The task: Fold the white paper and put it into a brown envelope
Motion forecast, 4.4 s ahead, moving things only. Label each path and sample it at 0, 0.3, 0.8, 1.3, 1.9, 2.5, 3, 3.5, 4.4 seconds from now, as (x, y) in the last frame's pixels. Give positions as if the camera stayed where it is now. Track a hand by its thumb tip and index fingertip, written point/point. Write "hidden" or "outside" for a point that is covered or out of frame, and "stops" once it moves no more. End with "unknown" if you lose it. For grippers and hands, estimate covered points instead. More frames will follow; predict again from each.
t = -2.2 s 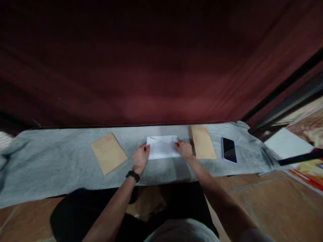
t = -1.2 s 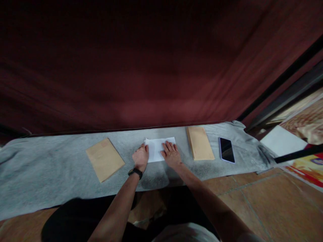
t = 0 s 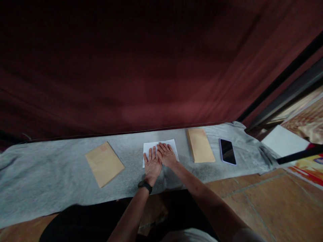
left hand: (159, 158)/(158, 151) (161, 157)/(159, 149) (159, 157)/(159, 149) (158, 153)/(155, 146) (152, 155)/(150, 147) unknown
right hand: (159, 152)/(157, 146) (164, 147)/(165, 140) (164, 156)/(164, 149) (167, 155)/(167, 147) (168, 154)/(167, 147) (164, 148)/(165, 141) (165, 157)/(166, 148) (160, 167)/(163, 155) (169, 170)/(164, 173)

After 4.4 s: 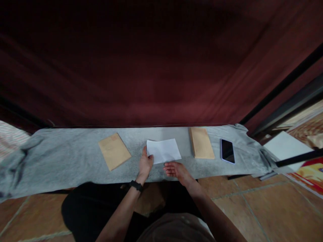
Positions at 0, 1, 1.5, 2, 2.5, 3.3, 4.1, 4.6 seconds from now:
left hand: (151, 155)/(147, 146) (157, 153)/(154, 146) (155, 155)/(152, 147) (156, 153)/(153, 146) (155, 151)/(151, 144) (157, 156)/(154, 148) (155, 157)/(153, 148) (156, 165)/(156, 156)
right hand: (170, 161)/(166, 163) (168, 160)/(169, 150) (164, 156)/(164, 149) (165, 152)/(165, 144) (165, 152)/(165, 144) (165, 152)/(166, 144) (164, 156)/(165, 148) (175, 156)/(176, 147)

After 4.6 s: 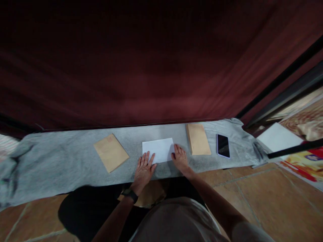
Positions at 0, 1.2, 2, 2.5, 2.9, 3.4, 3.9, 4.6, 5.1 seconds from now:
white folded paper: (158, 151) (164, 154) (165, 155) (166, 157) (166, 157) (166, 156) (165, 157) (165, 150) (165, 148)
left hand: (154, 164)/(154, 155) (158, 157)/(158, 149) (157, 159)/(159, 153) (156, 174)/(162, 162) (155, 175)/(162, 163) (151, 171)/(161, 162) (151, 167)/(161, 161) (156, 156)/(156, 157) (156, 151)/(154, 153)
right hand: (173, 154)/(174, 145) (173, 169)/(168, 167) (175, 173)/(168, 169) (173, 171)/(168, 167) (162, 156)/(158, 151) (181, 159)/(172, 156) (180, 164)/(174, 160) (176, 155)/(175, 156) (175, 152)/(175, 154)

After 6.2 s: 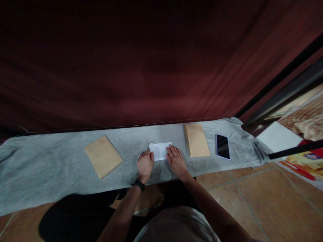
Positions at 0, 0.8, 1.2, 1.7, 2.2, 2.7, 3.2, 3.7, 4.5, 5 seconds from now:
white folded paper: (161, 151) (161, 151) (161, 151) (161, 150) (160, 152) (161, 152) (161, 151) (161, 151) (155, 142) (162, 158)
left hand: (152, 154)/(150, 155) (151, 153)/(148, 155) (164, 156)/(165, 148) (162, 156)/(162, 148) (157, 156)/(155, 147) (169, 159)/(170, 151) (160, 157)/(161, 149) (155, 158)/(153, 148) (140, 155)/(137, 147) (152, 157)/(153, 150)
right hand: (168, 156)/(167, 149) (167, 157)/(167, 149) (168, 157)/(167, 149) (164, 155)/(163, 148) (170, 152)/(168, 145) (172, 152)/(170, 145) (169, 151)/(167, 145) (170, 151)/(169, 144) (169, 140)/(167, 141) (176, 165)/(171, 164)

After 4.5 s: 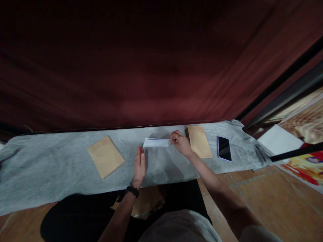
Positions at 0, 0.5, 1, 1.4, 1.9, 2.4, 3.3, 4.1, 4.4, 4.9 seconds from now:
white folded paper: (157, 143) (164, 159) (162, 158) (163, 159) (162, 159) (164, 158) (164, 158) (161, 160) (162, 160) (163, 160)
left hand: (142, 155)/(140, 148) (155, 158)/(155, 150) (165, 162)/(165, 152) (160, 162)/(157, 152) (164, 164)/(162, 154) (164, 163)/(160, 154) (163, 163)/(160, 154) (160, 166)/(158, 155) (166, 175)/(167, 164) (165, 179)/(166, 165)
right hand: (171, 141)/(169, 142) (178, 166)/(173, 165) (167, 160)/(166, 151) (171, 159)/(170, 149) (168, 162)/(168, 153) (176, 168)/(174, 159) (177, 170)/(174, 163) (170, 162)/(169, 152) (170, 162)/(170, 152) (176, 162)/(175, 154)

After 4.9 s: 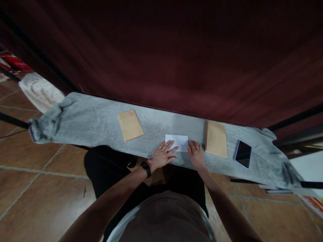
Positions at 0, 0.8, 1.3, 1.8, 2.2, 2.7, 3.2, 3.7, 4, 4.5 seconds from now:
white folded paper: (177, 143) (178, 133) (174, 139) stops
left hand: (175, 159)/(178, 148) (177, 136)/(179, 133) (170, 141)/(168, 138) (164, 139)/(165, 134) (175, 143)/(176, 136) (172, 146)/(171, 136) (171, 151)/(171, 142) (170, 156)/(171, 147) (171, 155)/(172, 145) (174, 145)/(172, 136)
right hand: (188, 148)/(189, 142) (184, 143)/(181, 137) (183, 147)/(180, 142) (180, 146)/(179, 140) (178, 147)/(178, 140) (177, 147)/(179, 138) (179, 147)/(182, 138) (166, 145)/(163, 139) (174, 146)/(173, 138) (177, 146)/(179, 138)

